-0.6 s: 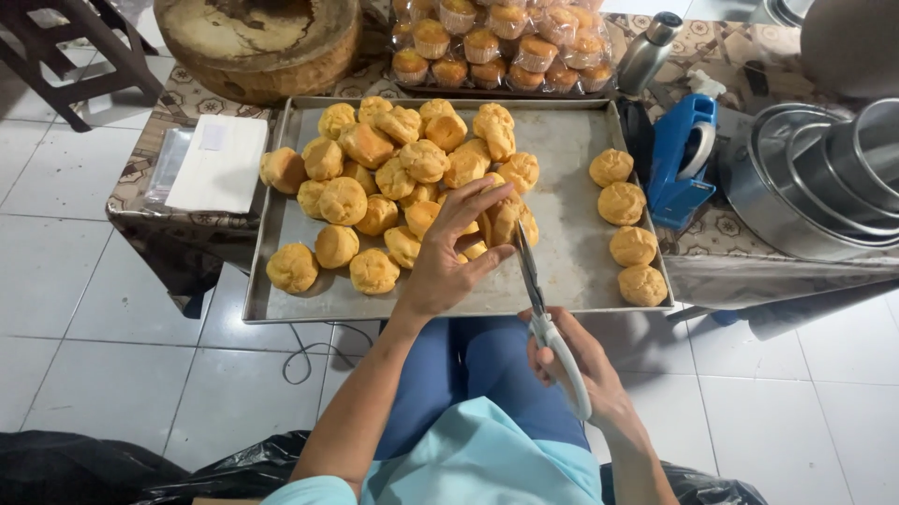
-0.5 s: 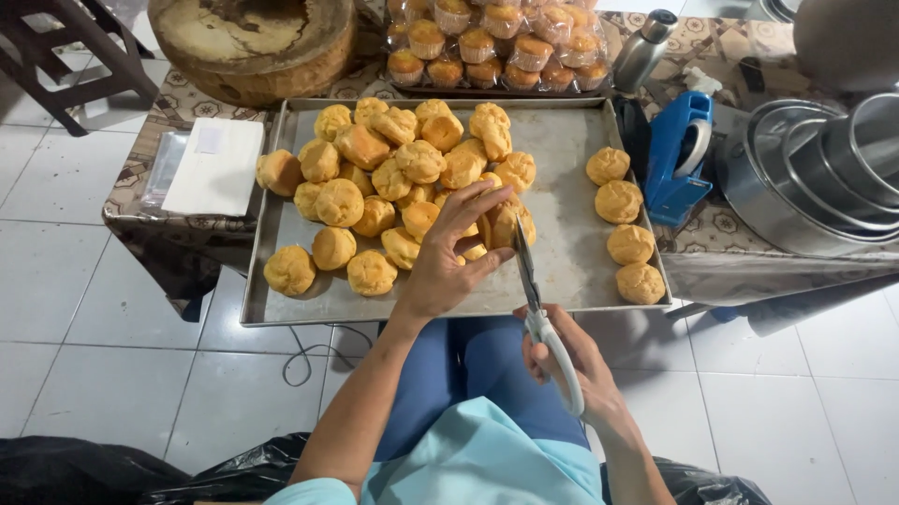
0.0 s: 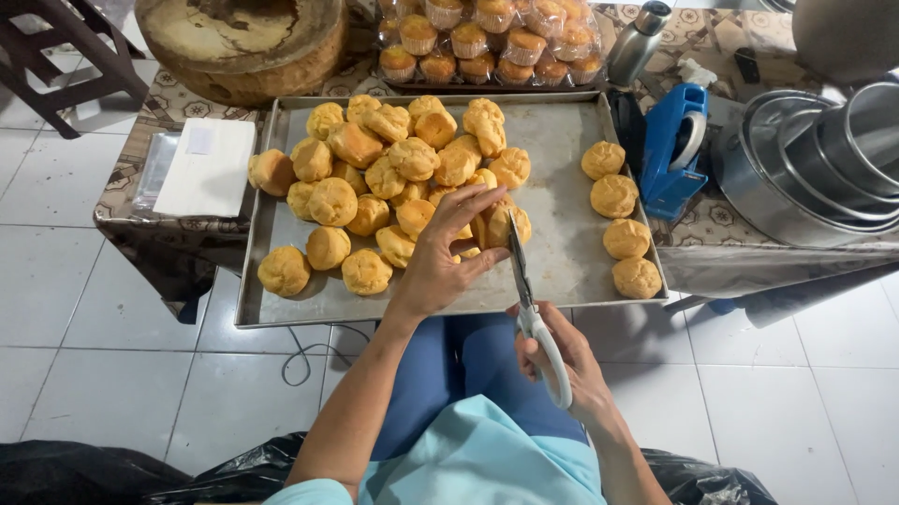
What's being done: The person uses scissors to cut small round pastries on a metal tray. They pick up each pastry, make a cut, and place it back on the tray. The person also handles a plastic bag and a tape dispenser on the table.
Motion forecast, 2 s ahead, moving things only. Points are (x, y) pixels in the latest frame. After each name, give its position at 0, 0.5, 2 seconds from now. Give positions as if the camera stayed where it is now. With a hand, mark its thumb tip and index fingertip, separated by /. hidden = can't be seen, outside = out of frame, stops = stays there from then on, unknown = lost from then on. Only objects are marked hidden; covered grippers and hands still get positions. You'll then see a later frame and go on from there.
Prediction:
scissors with light grey handles: (530, 316) (529, 319) (632, 313)
round golden pastry: (503, 226) (504, 227) (592, 124)
left hand: (508, 253)/(502, 190) (508, 255)/(501, 191) (615, 125)/(592, 116)
right hand: (527, 341)/(508, 318) (517, 343)/(509, 318) (656, 329)/(600, 316)

